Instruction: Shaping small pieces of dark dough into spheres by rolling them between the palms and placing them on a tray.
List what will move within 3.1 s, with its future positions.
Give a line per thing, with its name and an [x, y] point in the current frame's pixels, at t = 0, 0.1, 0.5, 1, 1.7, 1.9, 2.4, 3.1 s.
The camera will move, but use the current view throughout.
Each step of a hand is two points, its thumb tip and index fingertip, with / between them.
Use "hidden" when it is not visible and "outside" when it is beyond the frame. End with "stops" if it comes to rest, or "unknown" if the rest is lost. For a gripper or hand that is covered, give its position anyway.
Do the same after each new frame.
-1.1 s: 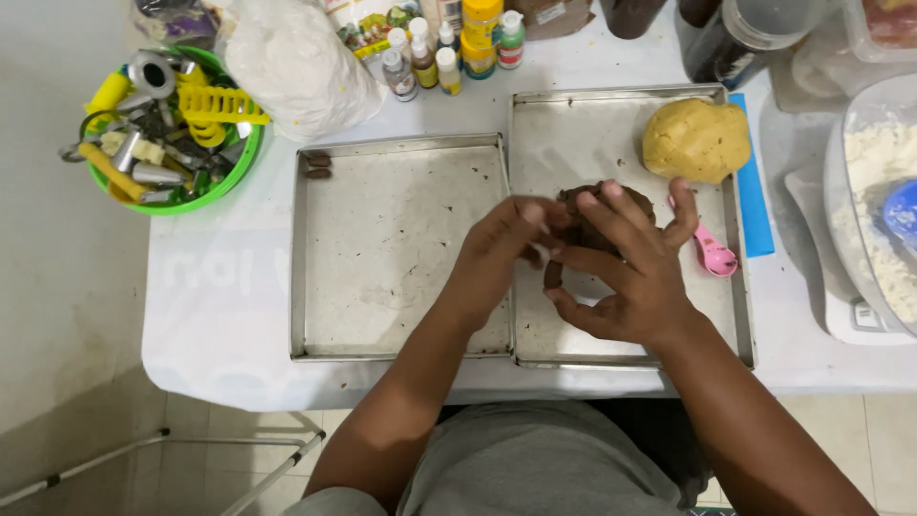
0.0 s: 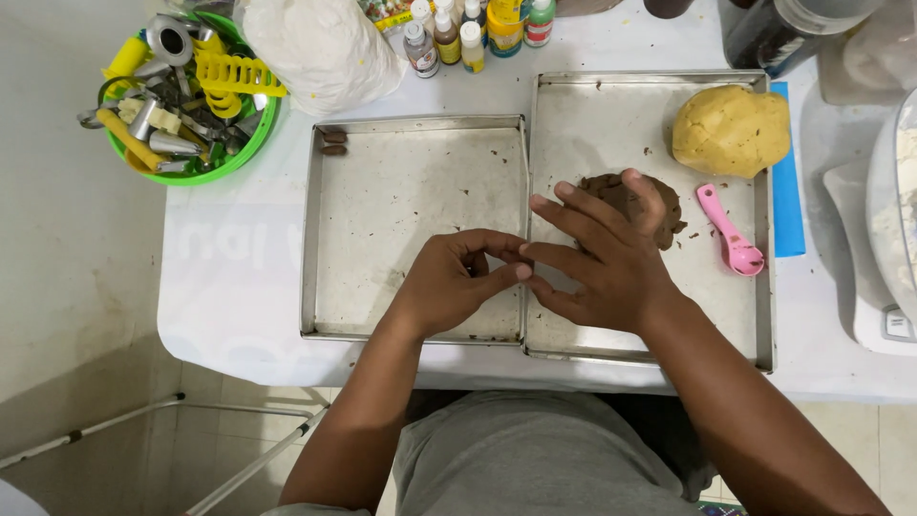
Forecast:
small dark dough piece: [524, 268] [522, 265] [379, 187] [338, 168] stops
left hand: [525, 270]/[528, 251] [518, 266]/[520, 255] [374, 192]/[371, 182] [327, 164]/[322, 158] [328, 168]/[326, 163] [329, 170]/[328, 166] [326, 197]/[332, 172] [333, 203]/[334, 151]
right hand: [523, 265]/[521, 246] [523, 271]/[524, 249] [551, 282]/[550, 269] [551, 282]/[551, 282] [552, 279]/[556, 283] stops

